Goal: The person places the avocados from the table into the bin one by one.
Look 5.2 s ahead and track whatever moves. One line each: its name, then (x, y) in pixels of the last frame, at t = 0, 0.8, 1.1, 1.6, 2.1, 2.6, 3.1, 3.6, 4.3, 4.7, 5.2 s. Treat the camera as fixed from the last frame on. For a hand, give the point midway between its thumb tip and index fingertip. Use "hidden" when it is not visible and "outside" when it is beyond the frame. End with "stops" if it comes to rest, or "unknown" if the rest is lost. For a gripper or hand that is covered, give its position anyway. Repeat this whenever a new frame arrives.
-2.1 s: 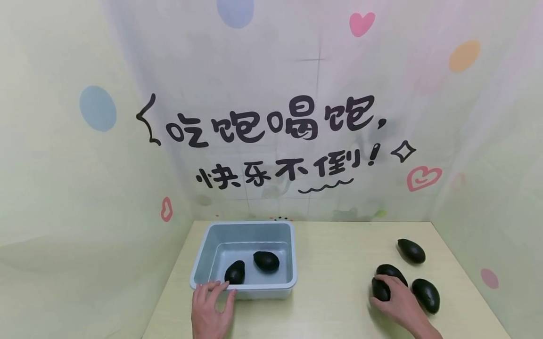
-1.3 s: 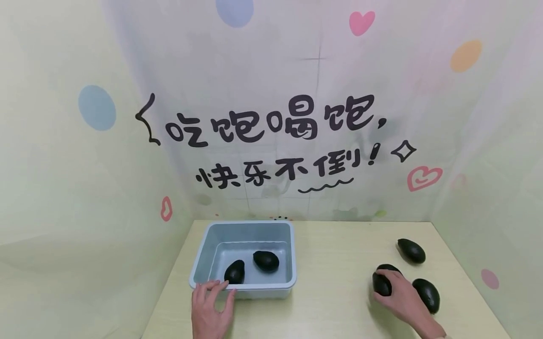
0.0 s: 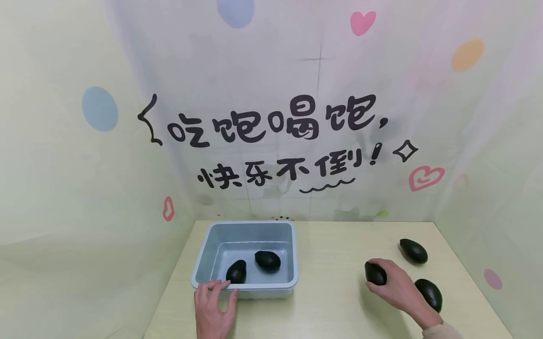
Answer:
dark green avocado: (377, 274) (370, 271) (372, 270) (372, 268) (370, 264) (361, 257) (353, 249) (342, 242) (331, 237) (324, 234) (314, 235)
right hand: (359, 272) (354, 270) (354, 269) (354, 267) (353, 262) (344, 255) (337, 247) (325, 239) (315, 235) (307, 234) (297, 235)

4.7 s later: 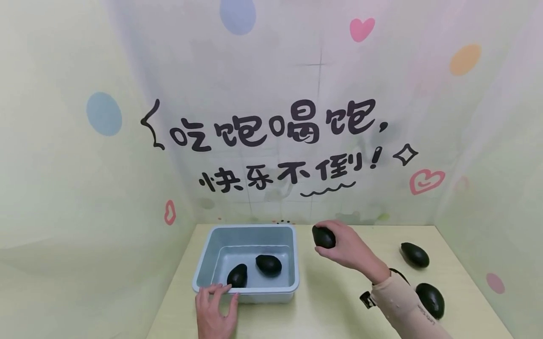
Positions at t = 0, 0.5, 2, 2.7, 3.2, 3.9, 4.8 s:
dark green avocado: (325, 237) (314, 238) (283, 261) (279, 262) (274, 264) (266, 285) (266, 285)
right hand: (308, 237) (298, 238) (270, 263) (266, 264) (262, 266) (273, 259) (301, 261)

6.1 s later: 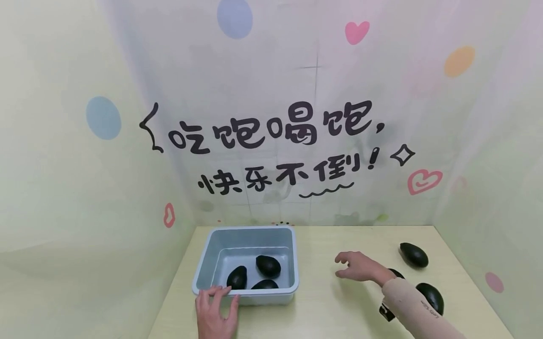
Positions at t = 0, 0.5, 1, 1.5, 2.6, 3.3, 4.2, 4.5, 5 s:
dark green avocado: (394, 282) (394, 282) (394, 282) (394, 282) (393, 281) (392, 282) (389, 276) (385, 272) (383, 269)
right hand: (328, 268) (336, 266) (349, 264) (364, 266) (374, 274) (374, 280) (371, 274) (369, 270) (366, 266)

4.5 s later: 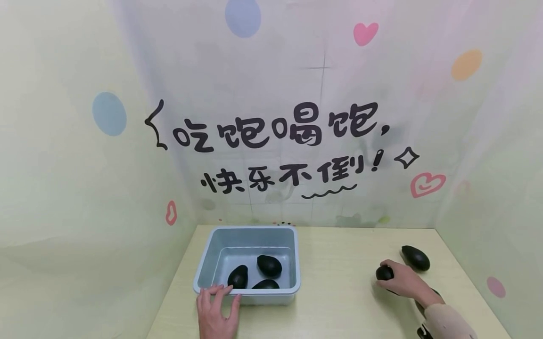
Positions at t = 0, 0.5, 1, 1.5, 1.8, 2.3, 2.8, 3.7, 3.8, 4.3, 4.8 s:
dark green avocado: (388, 275) (386, 271) (382, 266) (377, 262) (374, 258) (367, 254) (359, 250) (343, 242) (341, 242) (332, 241) (326, 244)
right hand: (370, 272) (368, 268) (365, 265) (359, 261) (356, 258) (349, 254) (341, 250) (326, 243) (324, 242) (317, 243) (311, 245)

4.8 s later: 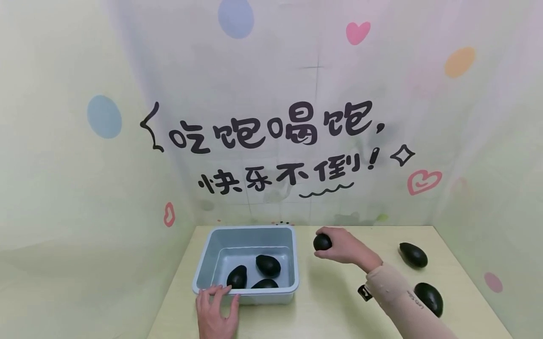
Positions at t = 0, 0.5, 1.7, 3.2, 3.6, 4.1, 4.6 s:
dark green avocado: (323, 243) (316, 244) (295, 247) (277, 265) (276, 271) stops
right hand: (308, 244) (301, 245) (279, 249) (261, 254) (264, 255) (281, 249) (293, 247)

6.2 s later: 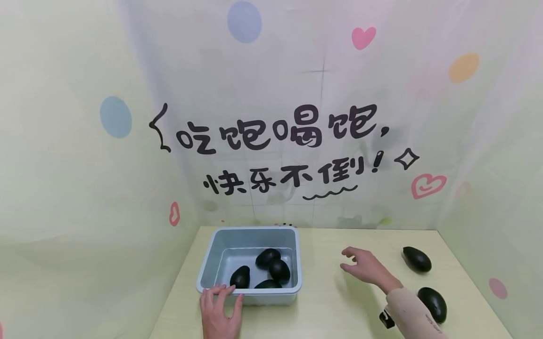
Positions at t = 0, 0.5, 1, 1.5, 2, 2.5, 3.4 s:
right hand: (333, 261) (344, 263) (356, 266) (373, 268) (387, 271) (406, 278) (418, 306)

